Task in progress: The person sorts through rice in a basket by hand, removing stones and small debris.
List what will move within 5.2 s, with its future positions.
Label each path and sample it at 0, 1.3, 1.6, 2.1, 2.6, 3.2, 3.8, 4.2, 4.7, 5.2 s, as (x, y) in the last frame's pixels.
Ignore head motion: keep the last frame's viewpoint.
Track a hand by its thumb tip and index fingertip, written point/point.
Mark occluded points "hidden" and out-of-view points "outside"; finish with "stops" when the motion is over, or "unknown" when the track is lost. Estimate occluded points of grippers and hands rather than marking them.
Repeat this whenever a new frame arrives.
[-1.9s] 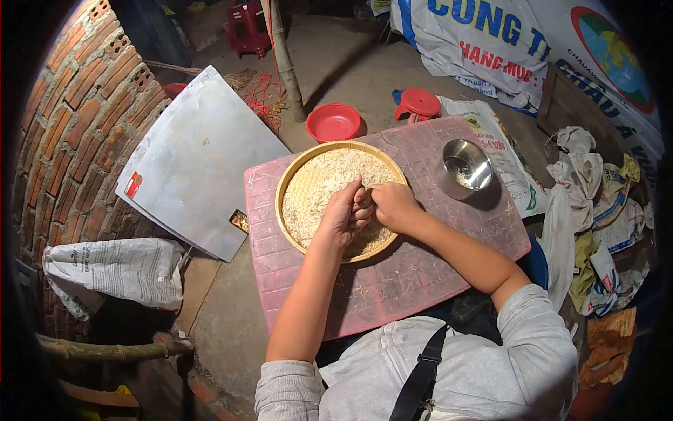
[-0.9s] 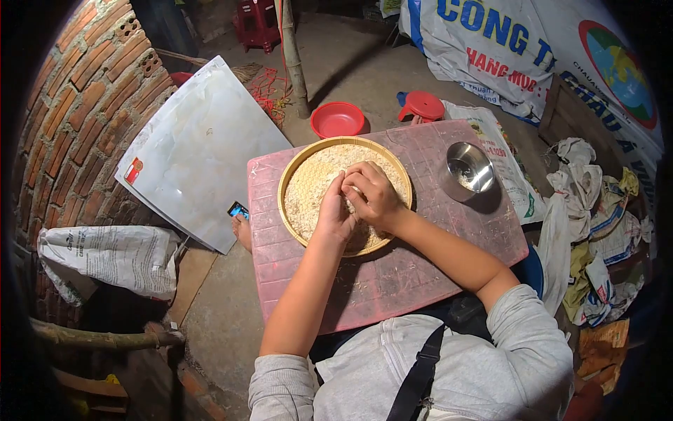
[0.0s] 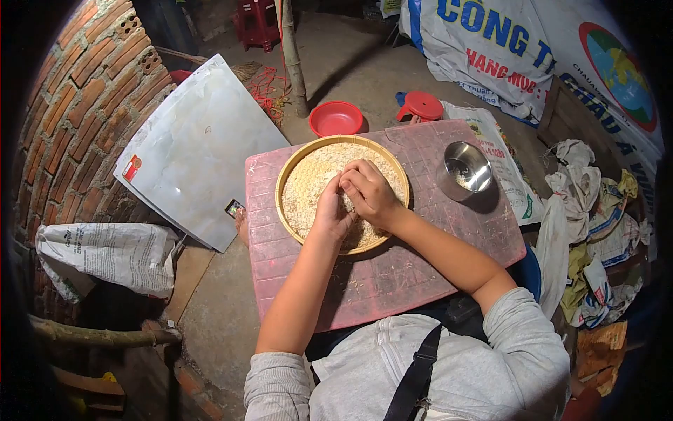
left hand: (338, 173)/(350, 170) (362, 178)/(358, 168) outside outside outside (168, 388)/(154, 375) (356, 182)/(348, 167) (329, 179)/(350, 170) (320, 172)/(336, 158) (324, 170)/(342, 156)
right hand: (346, 183)/(348, 182) (360, 176)/(355, 166) (353, 179)/(353, 171) (351, 181)/(351, 173) (351, 183)/(350, 173) (350, 183)/(348, 172) (358, 187)/(362, 191) (345, 176)/(349, 183) (365, 167)/(368, 161) (361, 180)/(366, 181)

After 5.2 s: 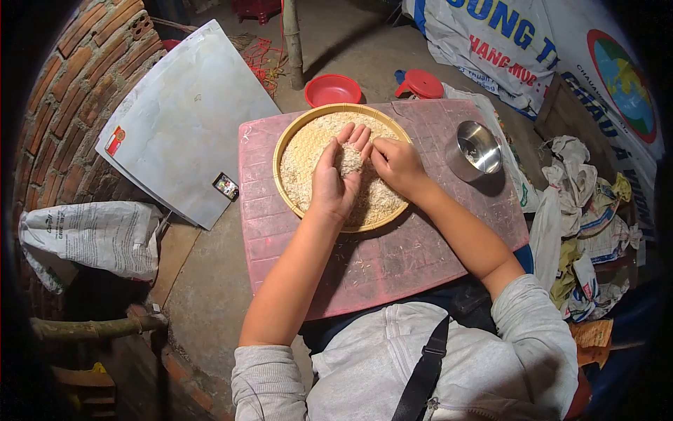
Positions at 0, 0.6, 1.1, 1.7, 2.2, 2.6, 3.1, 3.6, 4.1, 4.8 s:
left hand: (333, 137)/(353, 124) (351, 153)/(365, 145) (319, 138)/(335, 125) (333, 143)/(350, 135) (343, 145)/(361, 138) (296, 128)/(306, 153) (333, 134)/(329, 165) (372, 161)/(377, 171) (348, 132)/(356, 155) (379, 161)/(369, 159)
right hand: (372, 151)/(377, 153) (362, 152)/(367, 153) (361, 155)/(362, 147) (383, 132)/(386, 149) (367, 147)/(364, 129) (352, 164)/(359, 159) (361, 151)/(369, 164) (358, 172)/(367, 166) (364, 143)/(351, 139) (364, 155)/(342, 156)

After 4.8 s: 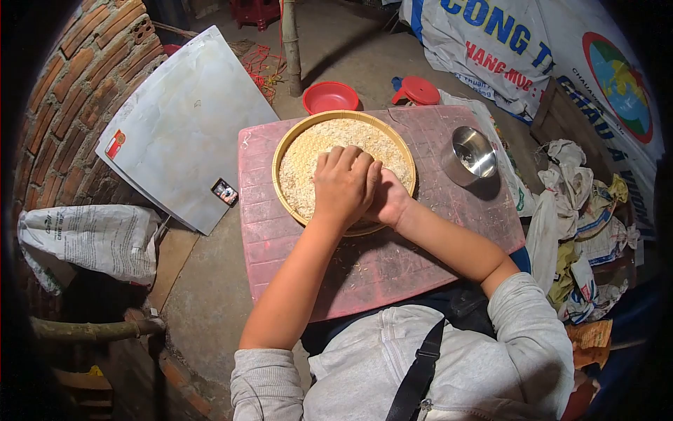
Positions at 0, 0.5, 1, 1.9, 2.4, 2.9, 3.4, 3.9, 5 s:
stainless steel cup: (469, 156) (469, 156) (469, 156) (469, 156) (469, 156) (469, 161) (457, 153) (446, 151) (455, 142)
left hand: (376, 166)/(366, 165) (345, 145)/(345, 161) (340, 159)/(334, 180) (349, 160)/(342, 169) (338, 161)/(340, 161) (339, 161)/(340, 159) (350, 160)/(341, 170) (361, 169)/(345, 177) (334, 143)/(333, 166)
right hand: (361, 161)/(339, 162) (378, 145)/(347, 147) (405, 127)/(374, 125) (477, 108)/(481, 113) (453, 126)/(462, 139) (453, 128)/(464, 142) (436, 141)/(446, 143) (416, 130)/(433, 134) (372, 147)/(337, 158)

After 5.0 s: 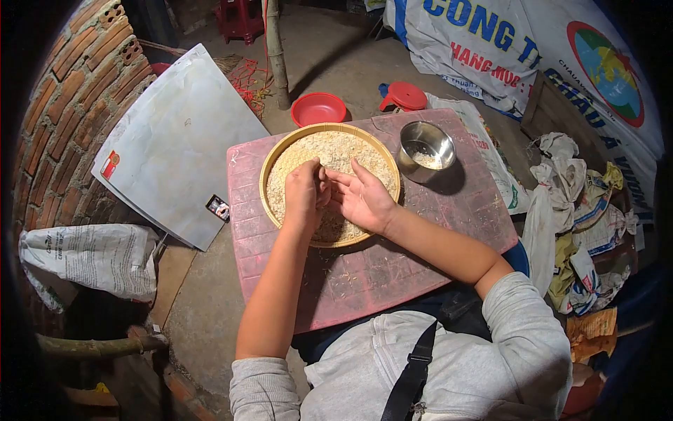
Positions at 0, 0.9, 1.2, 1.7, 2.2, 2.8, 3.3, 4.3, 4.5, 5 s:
left hand: (315, 158)/(316, 179) (366, 183)/(349, 152) (367, 199)/(354, 169) (365, 197)/(356, 184) (347, 176)/(337, 189) (340, 167)/(341, 188) (346, 173)/(338, 192) (352, 188)/(338, 195) (352, 188)/(338, 195) (337, 170)/(328, 180)
right hand: (354, 158)/(320, 171) (388, 143)/(385, 165) (422, 109)/(423, 142) (411, 133)/(420, 141) (370, 138)/(356, 147) (336, 181)/(315, 191) (336, 178)/(317, 190) (417, 104)/(424, 125) (411, 127)/(420, 137) (353, 172)/(353, 160)

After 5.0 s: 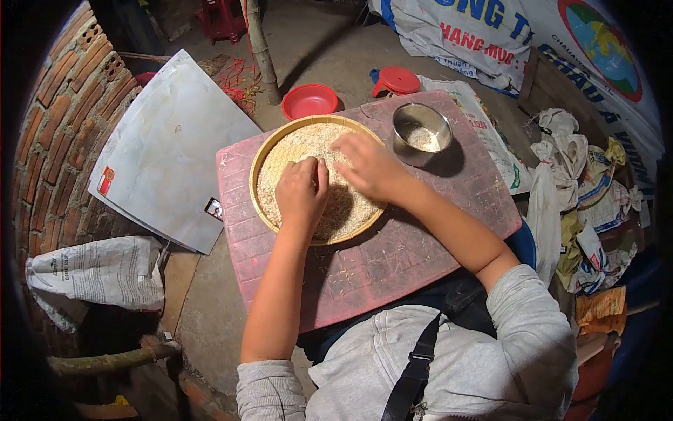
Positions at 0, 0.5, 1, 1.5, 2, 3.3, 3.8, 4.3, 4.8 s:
left hand: (324, 165)/(316, 175) (313, 154)/(298, 138) (318, 158)/(348, 155) (284, 157)/(305, 141) (287, 150)/(296, 179) (320, 154)/(323, 183) (349, 171)/(340, 177) (350, 172)/(338, 143) (340, 176)/(330, 160)
right hand: (341, 165)/(340, 152) (330, 187)/(343, 186) (332, 166)/(336, 170) (336, 160)/(335, 129) (332, 185)/(341, 183) (339, 148)/(325, 151) (330, 168)/(300, 186) (354, 139)/(355, 150) (394, 100)/(405, 119)

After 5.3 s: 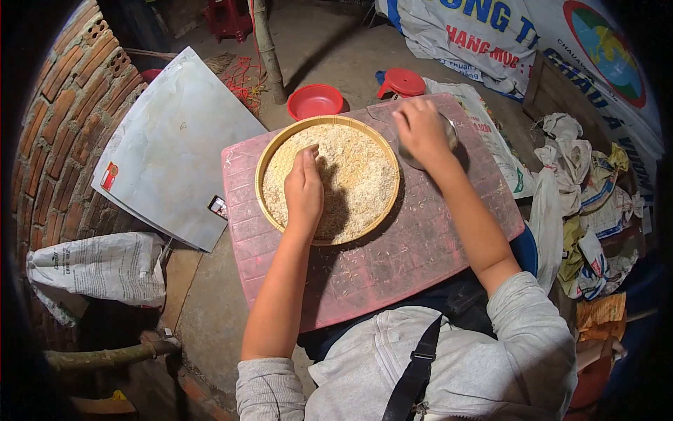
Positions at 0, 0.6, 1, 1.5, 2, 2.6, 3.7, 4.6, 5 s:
left hand: (307, 153)/(319, 148) (287, 151)/(305, 153) (288, 151)/(306, 155) (293, 152)/(309, 156) (294, 152)/(311, 156) (294, 152)/(311, 155) (327, 178)/(327, 171) (335, 168)/(329, 155) (345, 182)/(342, 164)
right hand: (396, 115)/(401, 111) (327, 292)/(310, 284) (377, 261)/(362, 260) (414, 205)/(410, 184) (404, 231)/(397, 215) (420, 209)/(413, 206) (352, 143)/(342, 139) (344, 153)/(367, 172) (417, 86)/(432, 119)

